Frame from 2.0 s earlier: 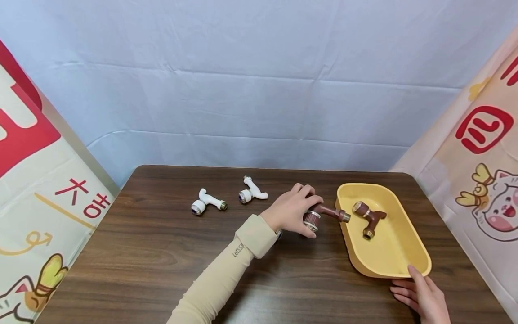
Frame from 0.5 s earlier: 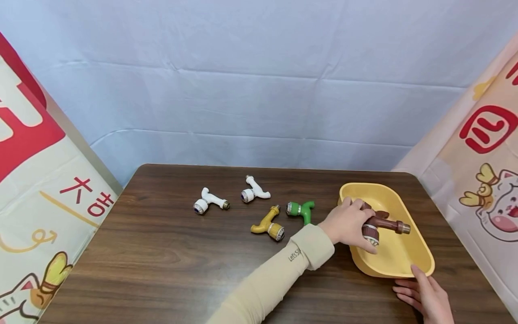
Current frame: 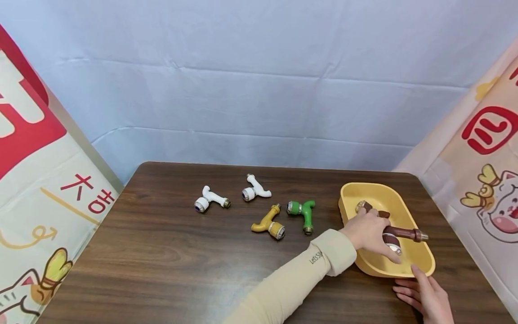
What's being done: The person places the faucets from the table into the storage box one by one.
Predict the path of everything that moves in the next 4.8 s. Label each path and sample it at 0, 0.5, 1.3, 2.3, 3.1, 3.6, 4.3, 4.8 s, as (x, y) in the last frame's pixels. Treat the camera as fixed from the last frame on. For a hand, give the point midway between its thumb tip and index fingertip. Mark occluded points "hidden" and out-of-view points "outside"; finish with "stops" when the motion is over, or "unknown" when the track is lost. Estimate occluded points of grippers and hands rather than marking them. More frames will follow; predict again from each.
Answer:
long brown faucet: (395, 234) (391, 241) (387, 254) (381, 252) stops
left hand: (399, 248) (394, 254) (389, 260) (391, 249) (374, 243) (351, 237) (334, 234) (319, 232)

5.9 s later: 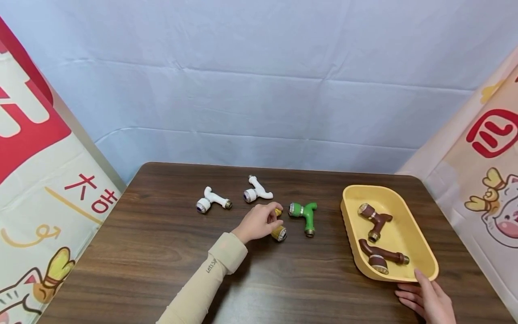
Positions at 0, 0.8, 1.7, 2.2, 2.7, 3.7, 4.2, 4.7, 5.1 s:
yellow faucet: (273, 226) (273, 226) (268, 222) (268, 222) (265, 220) (267, 217) (266, 214) (273, 214) (283, 213)
left hand: (288, 216) (280, 208) (279, 216) (277, 217) (276, 215) (281, 211) (282, 208) (287, 204) (296, 204)

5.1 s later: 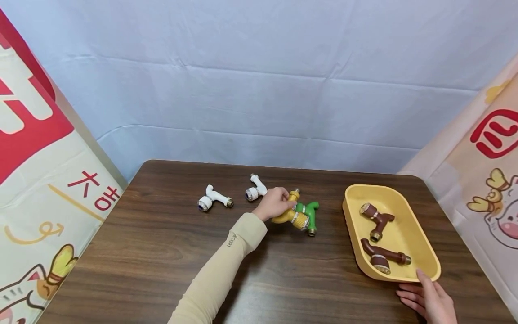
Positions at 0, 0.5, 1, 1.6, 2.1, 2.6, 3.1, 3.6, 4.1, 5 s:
yellow faucet: (291, 214) (304, 213) (313, 217) (327, 216) (342, 216) (359, 220) (370, 225) (370, 230) (372, 230) (386, 239)
left hand: (298, 203) (311, 202) (320, 205) (335, 203) (349, 204) (366, 208) (374, 213) (373, 219) (374, 220) (392, 224)

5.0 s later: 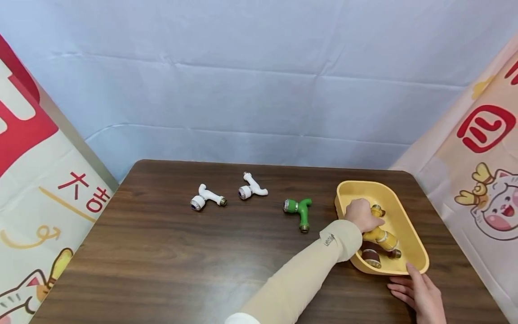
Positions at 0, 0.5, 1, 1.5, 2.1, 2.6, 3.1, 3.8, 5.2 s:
yellow faucet: (377, 234) (378, 243) (381, 245) stops

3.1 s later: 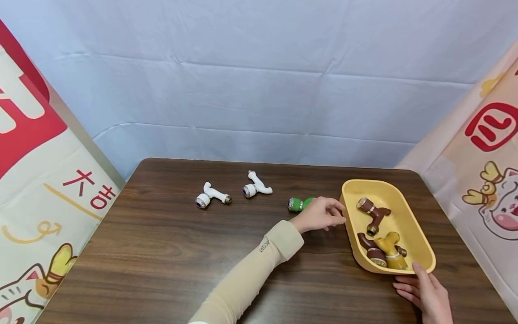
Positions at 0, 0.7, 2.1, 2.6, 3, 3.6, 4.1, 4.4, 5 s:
green faucet: (303, 204) (303, 204) (306, 207) (305, 207) (309, 205) (317, 198) (326, 193) (334, 192) (347, 193)
left hand: (351, 215) (325, 210) (305, 203) (303, 204) (306, 203) (313, 197) (322, 193) (329, 192) (342, 192)

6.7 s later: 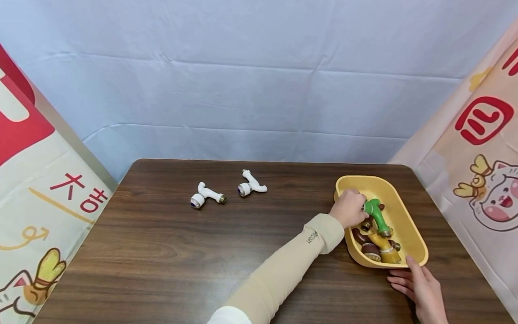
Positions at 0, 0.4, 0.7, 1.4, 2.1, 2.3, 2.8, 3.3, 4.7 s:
left hand: (371, 211) (370, 214) (369, 214) (369, 207) (351, 204) (346, 203) (328, 203) (308, 204) (264, 198)

